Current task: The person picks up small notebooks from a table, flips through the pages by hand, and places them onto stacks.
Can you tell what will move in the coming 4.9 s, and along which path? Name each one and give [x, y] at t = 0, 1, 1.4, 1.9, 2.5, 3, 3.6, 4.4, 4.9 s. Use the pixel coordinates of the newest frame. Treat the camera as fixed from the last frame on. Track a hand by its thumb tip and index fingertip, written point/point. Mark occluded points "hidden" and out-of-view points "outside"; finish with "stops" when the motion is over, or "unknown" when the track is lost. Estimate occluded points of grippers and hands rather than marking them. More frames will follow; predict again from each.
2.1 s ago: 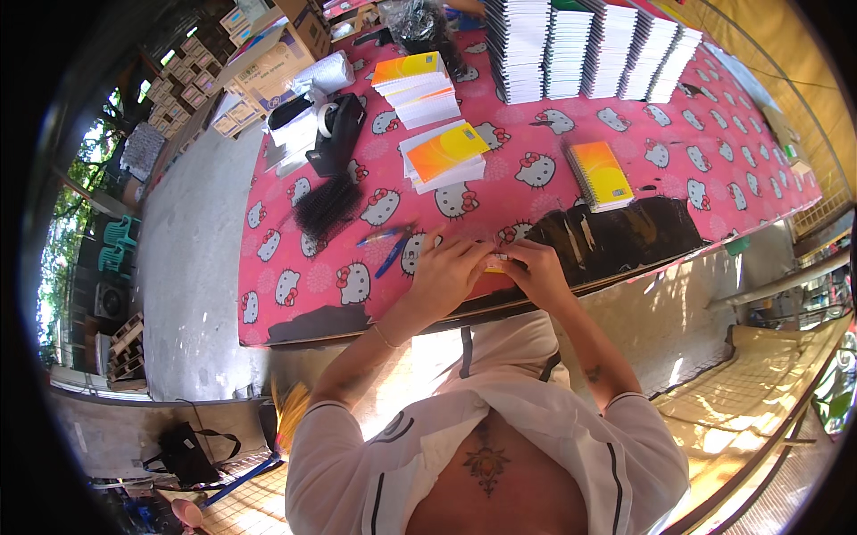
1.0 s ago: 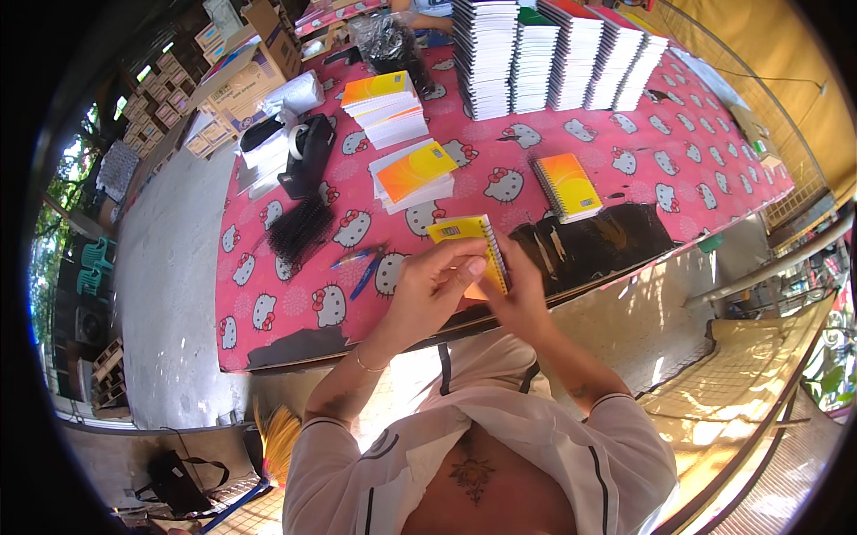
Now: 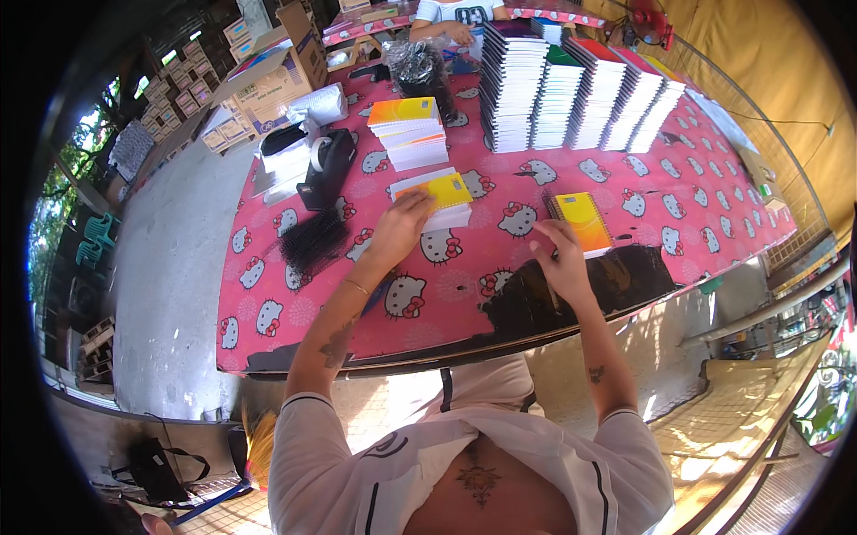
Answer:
small yellow-orange notebook: [437, 194] [430, 185] [459, 262] [470, 280] [466, 281] [466, 290] [465, 293] stops
black spiral binding coil: hidden hidden hidden hidden hidden [408, 283] [418, 273] [440, 274] [453, 279]
left hand: [433, 216]/[430, 197] [425, 191]/[424, 189] [444, 260]/[453, 240] [440, 279]/[439, 253] [404, 275]/[404, 261] [425, 287]/[426, 271] [452, 293]/[440, 255] [456, 291]/[435, 251] [466, 313]/[439, 263]
right hand: [535, 245]/[538, 223] [468, 202]/[464, 183] [472, 255]/[474, 222] [480, 283]/[478, 270] [479, 283]/[472, 271] [480, 289]/[474, 279] [479, 293]/[475, 279] [480, 295]/[475, 281] [471, 301]/[468, 286]

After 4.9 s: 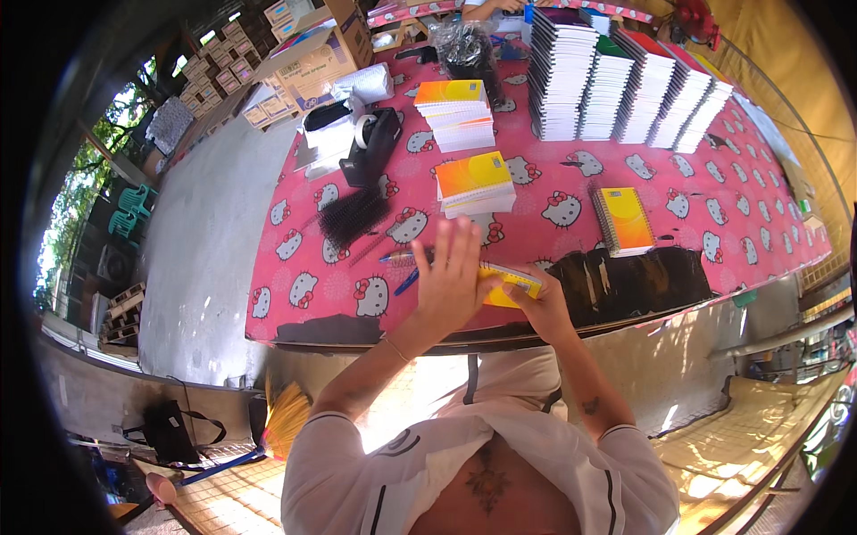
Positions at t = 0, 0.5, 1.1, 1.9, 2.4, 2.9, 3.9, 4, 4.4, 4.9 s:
small yellow-orange notebook: [502, 285] [492, 281] [485, 285] [492, 289] [508, 295] [634, 205] [625, 216] stops
left hand: [500, 301]/[476, 248] [510, 329]/[497, 286] [521, 334]/[506, 283] [520, 286]/[520, 272] [509, 296]/[512, 281] [616, 209]/[625, 201] [477, 192]/[475, 186] [474, 188]/[472, 183] [470, 180]/[469, 176] [473, 180]/[471, 173]
right hand: [507, 288]/[504, 273] [504, 291]/[498, 274] [502, 293]/[498, 275] [514, 298]/[513, 276] [527, 280]/[528, 276] [635, 253]/[653, 218] [548, 238]/[557, 200] [526, 234]/[533, 196] [504, 200]/[507, 176] [510, 187]/[501, 166]

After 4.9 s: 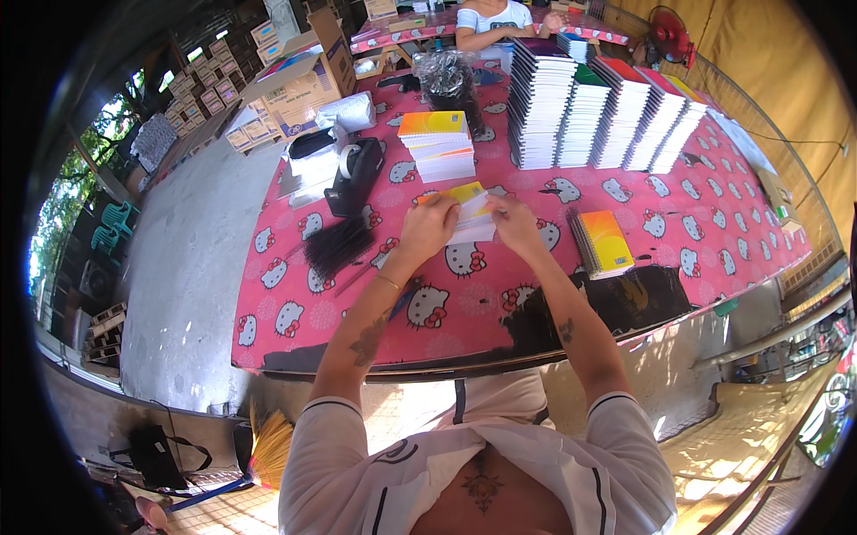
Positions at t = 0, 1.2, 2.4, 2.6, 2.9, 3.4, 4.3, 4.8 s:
small yellow-orange notebook: [457, 201] [484, 296] [480, 308] [479, 312] [483, 314] [476, 316] [472, 321] [467, 320]
black spiral binding coil: hidden hidden [414, 284] [422, 285] [433, 288] [450, 297] hidden hidden
left hand: [456, 211]/[455, 204] [380, 248]/[381, 236] [465, 319]/[439, 276] [447, 305]/[445, 286] [472, 348]/[451, 305] [485, 364]/[464, 319] [498, 345]/[470, 295] [509, 351]/[487, 296]
right hand: [492, 216]/[483, 196] [498, 295]/[493, 280] [495, 309]/[490, 295] [493, 316]/[488, 303] [495, 316]/[491, 303] [488, 319]/[483, 305] [486, 328]/[479, 310] [483, 329]/[477, 310]

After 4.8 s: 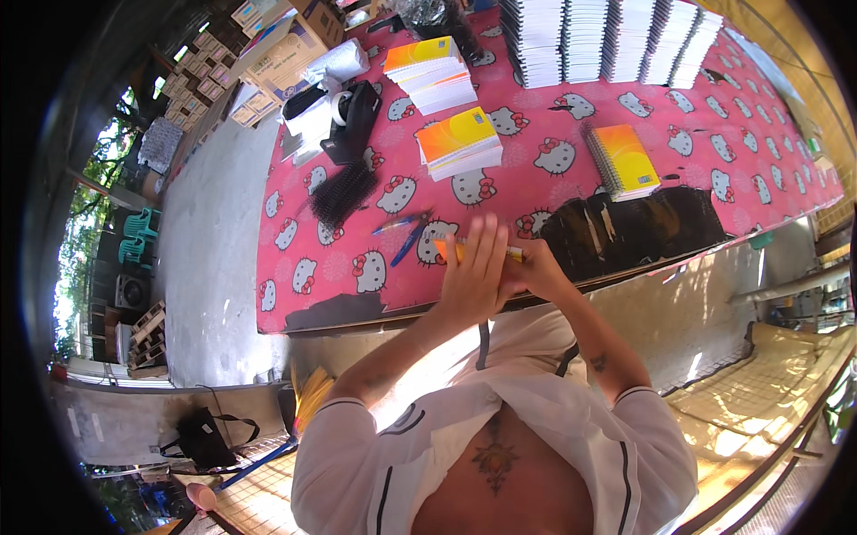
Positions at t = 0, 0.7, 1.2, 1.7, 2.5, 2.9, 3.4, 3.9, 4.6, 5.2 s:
small yellow-orange notebook: [478, 253] [484, 249] [485, 256] [544, 209] [624, 156] stops
small yellow-orange notebook: [455, 134] [455, 134] [455, 134] [455, 134] [452, 134] [454, 133] [486, 218] [484, 211] [481, 206] [477, 212]
left hand: [526, 285]/[497, 225] [502, 251]/[502, 238] [501, 260]/[500, 245] [514, 226]/[520, 202] [468, 158]/[462, 145] [459, 145]/[455, 139] [475, 228]/[464, 194] [477, 220]/[468, 190] [487, 220]/[487, 186] [456, 226]/[436, 193]
right hand: [498, 261]/[489, 242] [500, 262]/[496, 246] [522, 252]/[519, 245] [568, 208]/[575, 169] [557, 159]/[560, 135] [494, 163]/[504, 133] [506, 221]/[509, 176] [511, 215]/[512, 173] [505, 214]/[510, 172] [501, 217]/[498, 189]

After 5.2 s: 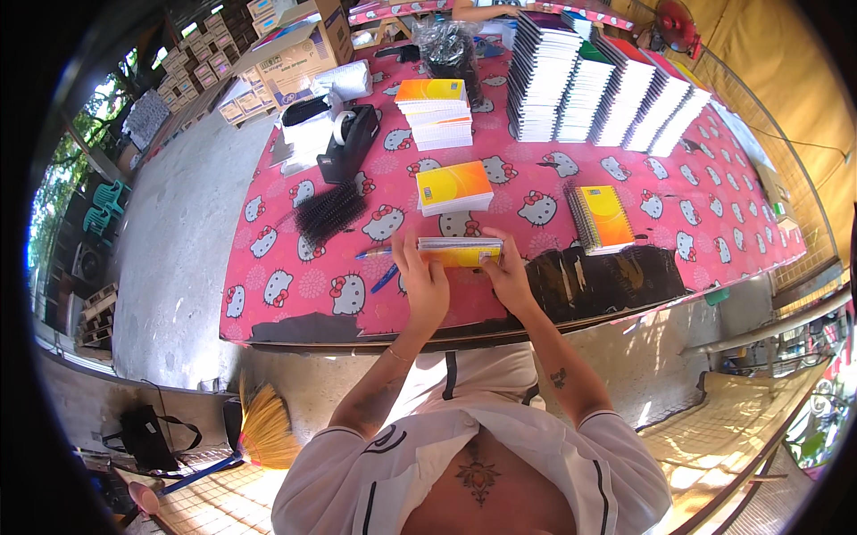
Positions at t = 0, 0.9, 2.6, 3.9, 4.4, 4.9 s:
small yellow-orange notebook: [461, 251] [487, 261] [480, 270] [487, 280] [481, 279] [469, 287]
black spiral binding coil: hidden hidden [417, 251] [448, 248] [458, 257] [461, 275]
left hand: [440, 262]/[427, 228] [371, 227]/[368, 212] [437, 258]/[437, 246] [473, 297]/[447, 248] [474, 308]/[455, 261] [480, 307]/[455, 259]
right hand: [481, 259]/[483, 232] [501, 263]/[496, 253] [495, 271]/[486, 260] [492, 281]/[487, 265] [491, 281]/[485, 264] [480, 291]/[473, 275]

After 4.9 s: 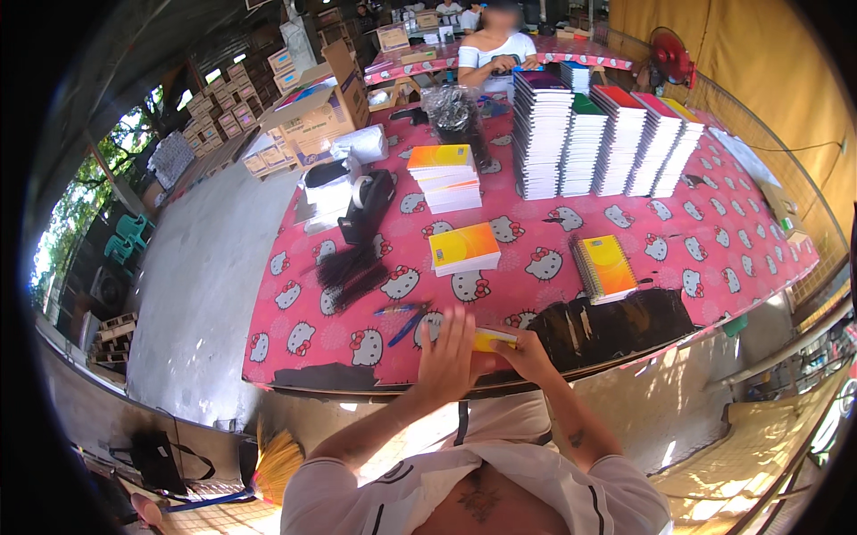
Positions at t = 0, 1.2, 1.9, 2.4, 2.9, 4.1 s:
small yellow-orange notebook: [482, 340] [479, 331] [484, 334] [509, 326] [610, 264] [612, 263]
left hand: [493, 359]/[470, 314] [516, 371]/[497, 322] [504, 335]/[504, 326] [504, 317]/[510, 307] [587, 279]/[597, 274] [607, 265]/[598, 258]
right hand: [494, 344]/[488, 329] [497, 341]/[488, 321] [521, 335]/[518, 326] [536, 318]/[536, 307] [631, 292]/[618, 291] [631, 255]/[620, 255]

